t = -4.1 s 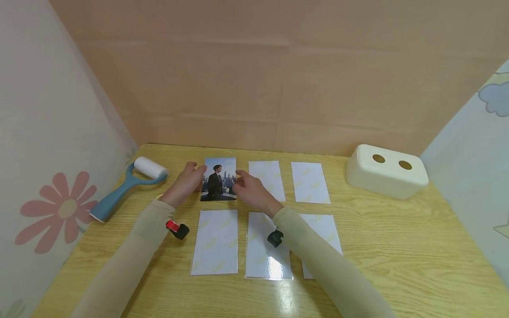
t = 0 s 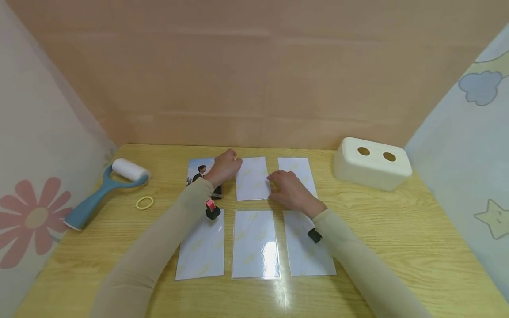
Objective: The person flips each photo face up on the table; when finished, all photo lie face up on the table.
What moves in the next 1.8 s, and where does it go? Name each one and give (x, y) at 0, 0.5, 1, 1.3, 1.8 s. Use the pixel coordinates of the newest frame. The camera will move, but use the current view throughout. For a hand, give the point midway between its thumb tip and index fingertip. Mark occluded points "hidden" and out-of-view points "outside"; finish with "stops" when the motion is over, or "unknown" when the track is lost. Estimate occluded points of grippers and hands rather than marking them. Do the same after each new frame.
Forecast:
left hand: (241, 157) (241, 156) (238, 153) (236, 150) (233, 147)
right hand: (272, 189) (272, 191) (271, 191) (268, 187) (266, 172)

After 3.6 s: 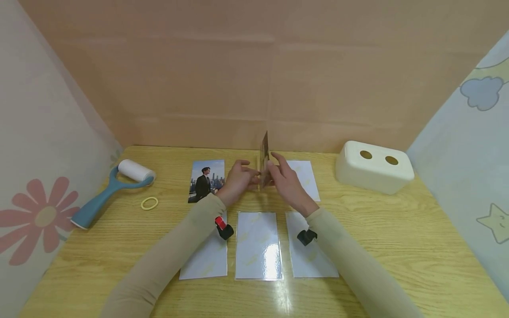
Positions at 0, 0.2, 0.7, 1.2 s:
left hand: (256, 166) (254, 166) (247, 164) (240, 163)

